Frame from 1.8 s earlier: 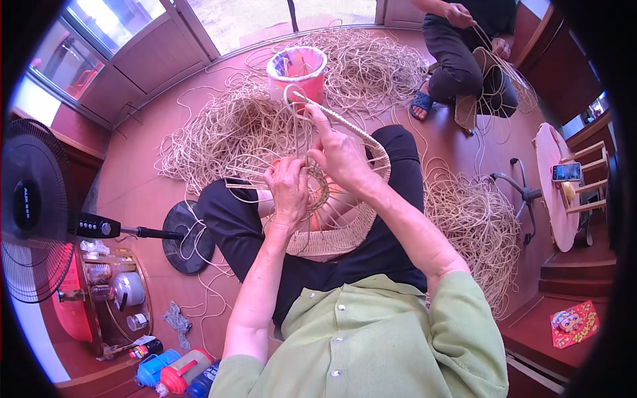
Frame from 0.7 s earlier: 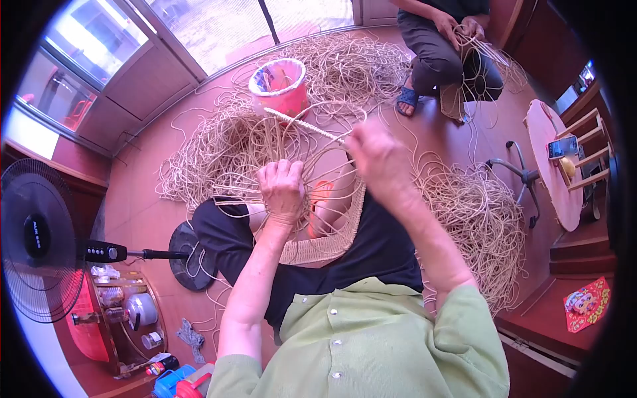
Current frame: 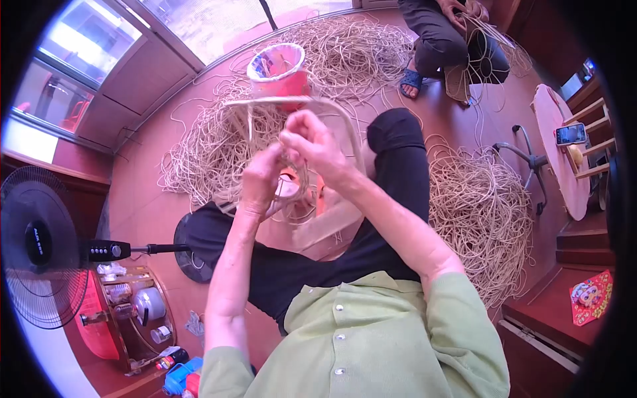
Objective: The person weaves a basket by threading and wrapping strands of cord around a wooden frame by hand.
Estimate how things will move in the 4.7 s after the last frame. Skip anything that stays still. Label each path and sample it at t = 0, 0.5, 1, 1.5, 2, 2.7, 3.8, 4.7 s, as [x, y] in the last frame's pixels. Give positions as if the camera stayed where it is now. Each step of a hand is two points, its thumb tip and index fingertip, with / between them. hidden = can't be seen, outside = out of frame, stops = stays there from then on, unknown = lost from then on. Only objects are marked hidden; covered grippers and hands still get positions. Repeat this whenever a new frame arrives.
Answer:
woven basket frame with spokes: [297, 179] [279, 187] [283, 180] [280, 179] [286, 179] [287, 181] [286, 177] [290, 176]
beige weaving cord strand: [282, 145] [301, 161] [263, 118] [261, 135] [271, 136] [275, 155] [277, 141] [303, 179]
left hand: [282, 165]/[283, 147] [255, 189]/[245, 180] [266, 158]/[261, 151] [258, 148]/[257, 144] [272, 157]/[272, 152] [277, 168]/[273, 162] [280, 171]/[285, 150] [282, 185]/[266, 169]
right hand: [283, 134]/[287, 127] [343, 131]/[335, 150] [262, 85]/[267, 84] [267, 136]/[274, 139] [276, 144]/[279, 131] [283, 166]/[287, 149] [281, 135]/[286, 132] [327, 176]/[331, 186]

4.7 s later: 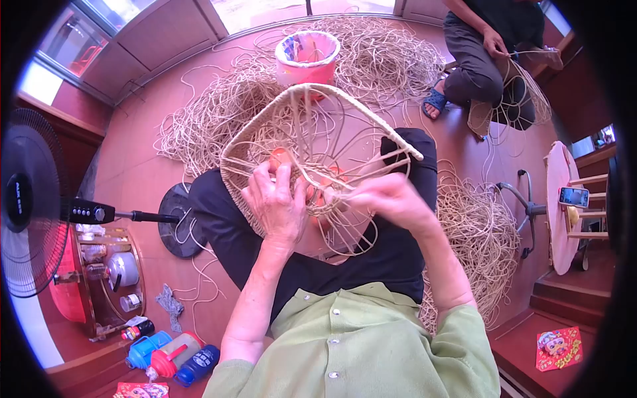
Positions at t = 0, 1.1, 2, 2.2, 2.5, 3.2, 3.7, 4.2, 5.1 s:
woven basket frame with spokes: [313, 177] [319, 186] [322, 183] [321, 185] [298, 180] [303, 186] [311, 190] [296, 190] [298, 189]
beige weaving cord strand: [333, 187] [288, 121] [329, 158] [324, 149] [288, 131] [333, 147] [291, 126] [321, 153] [320, 128]
left hand: [301, 184]/[288, 164] [305, 162]/[304, 161] [316, 156]/[318, 150] [316, 169]/[322, 159] [294, 163]/[278, 137] [295, 167]/[293, 161] [301, 159]/[298, 154] [285, 170]/[279, 167] [281, 170]/[277, 162]
right hand: [360, 192]/[360, 201] [303, 139]/[305, 134] [331, 154]/[345, 148] [328, 151]/[336, 148] [302, 126]/[307, 120] [352, 90]/[351, 86] [298, 137]/[301, 129] [341, 131]/[337, 121] [336, 99]/[330, 98]

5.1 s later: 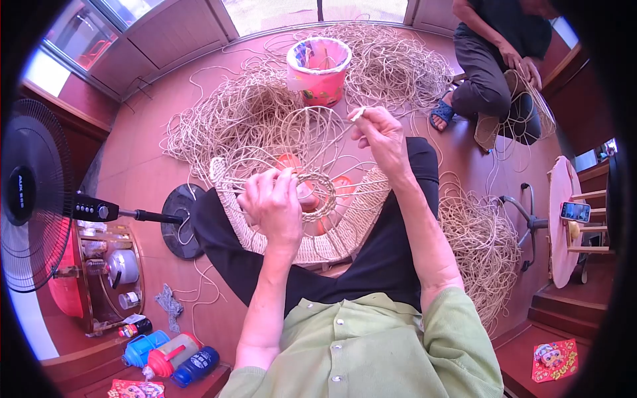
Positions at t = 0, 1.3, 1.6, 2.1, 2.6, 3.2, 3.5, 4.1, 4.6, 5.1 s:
woven basket frame with spokes: [309, 199] [321, 202] [328, 198] [328, 202] [327, 212] [332, 203] [334, 209] [333, 216] [332, 200] [325, 200]
beige weaving cord strand: [333, 139] [337, 182] [319, 127] [330, 122] [333, 183] [334, 135] [344, 177] [380, 208] [341, 146] [338, 145]
left hand: [292, 180]/[289, 171] [303, 179]/[301, 168] [320, 160]/[320, 157] [323, 166]/[323, 158] [318, 185]/[319, 172] [335, 167]/[335, 161] [337, 182]/[336, 171] [341, 184]/[344, 177] [331, 160]/[332, 143] [325, 174]/[327, 164]
right hand: [350, 111]/[345, 110] [364, 190]/[368, 189] [325, 114]/[326, 114] [328, 156]/[335, 112] [346, 181]/[342, 175] [340, 145]/[342, 133] [350, 181]/[361, 154] [367, 199]/[361, 180] [347, 151]/[341, 138] [330, 161]/[325, 161]

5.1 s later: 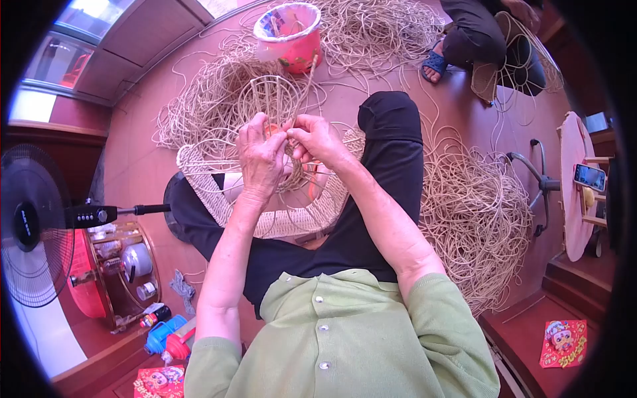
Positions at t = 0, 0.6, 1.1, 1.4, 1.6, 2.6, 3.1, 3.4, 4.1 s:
beige weaving cord strand: [296, 111] [317, 124] [314, 122] [314, 116] [298, 114] [287, 122] [303, 151] [318, 154] [238, 104]
left hand: [284, 144]/[283, 134] [282, 137]/[287, 130] [264, 132]/[279, 115] [265, 133]/[276, 117] [264, 136]/[272, 115] [269, 142]/[269, 117] [284, 151]/[290, 136] [303, 149]/[305, 144] [261, 141]/[258, 126]
right hand: [287, 130]/[284, 130] [317, 124]/[312, 125] [318, 118]/[313, 122] [317, 114]/[309, 117] [313, 100]/[306, 102] [293, 124]/[295, 115] [317, 159]/[310, 156] [331, 144]/[328, 142] [249, 103]/[232, 77]

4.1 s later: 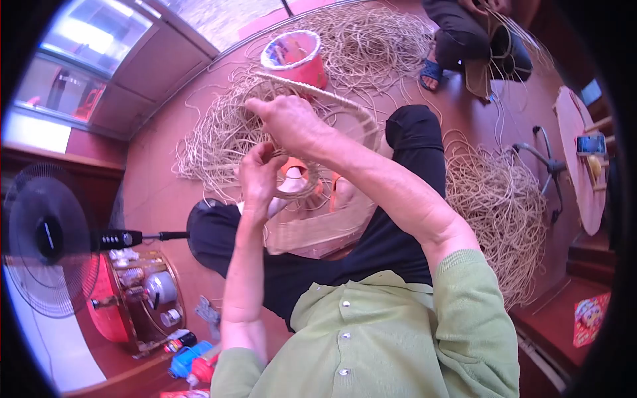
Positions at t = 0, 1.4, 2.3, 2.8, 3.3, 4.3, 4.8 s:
woven basket frame with spokes: [305, 179] [306, 183] [321, 184] [317, 185] [326, 185] [297, 176] [304, 172]
beige weaving cord strand: [261, 124] [314, 168] [321, 156] [326, 173] [342, 169] [291, 151] [310, 157]
left hand: [283, 158]/[279, 145] [305, 166]/[305, 158] [315, 156]/[314, 151] [313, 170]/[311, 161] [328, 170]/[329, 165] [295, 161]/[292, 155] [295, 171]/[289, 139]
right hand: [270, 122]/[254, 101] [327, 170]/[324, 154] [326, 158]/[327, 163] [333, 183]/[337, 179] [354, 182]/[359, 169] [305, 156]/[306, 152] [322, 161]/[324, 157]

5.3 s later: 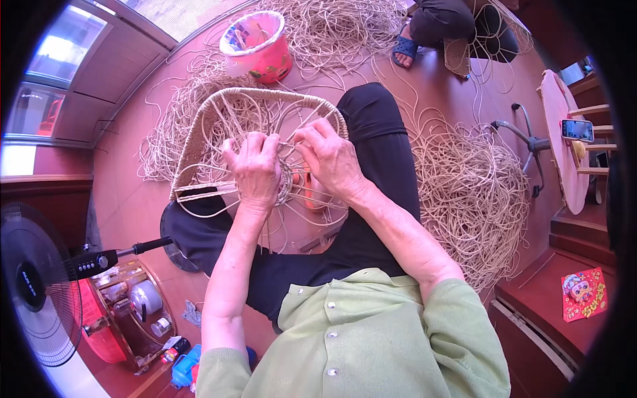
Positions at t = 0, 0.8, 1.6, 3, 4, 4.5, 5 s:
woven basket frame with spokes: [281, 173] [275, 176] [273, 173] [270, 168] [268, 165] stops
beige weaving cord strand: [289, 145] [284, 157] [277, 150] [280, 137] [274, 137] [272, 134] [280, 129]
left hand: [275, 145]/[278, 139] [262, 166]/[268, 143] [268, 156]/[273, 140] [274, 139]/[271, 136] [271, 137]/[272, 138] [260, 130]/[260, 125] [273, 129]/[271, 127]
right hand: [300, 147]/[300, 139] [297, 162]/[295, 156] [286, 153]/[272, 151] [290, 135]/[279, 129] [282, 145]/[270, 145] [285, 142]/[271, 138] [287, 137]/[280, 123]

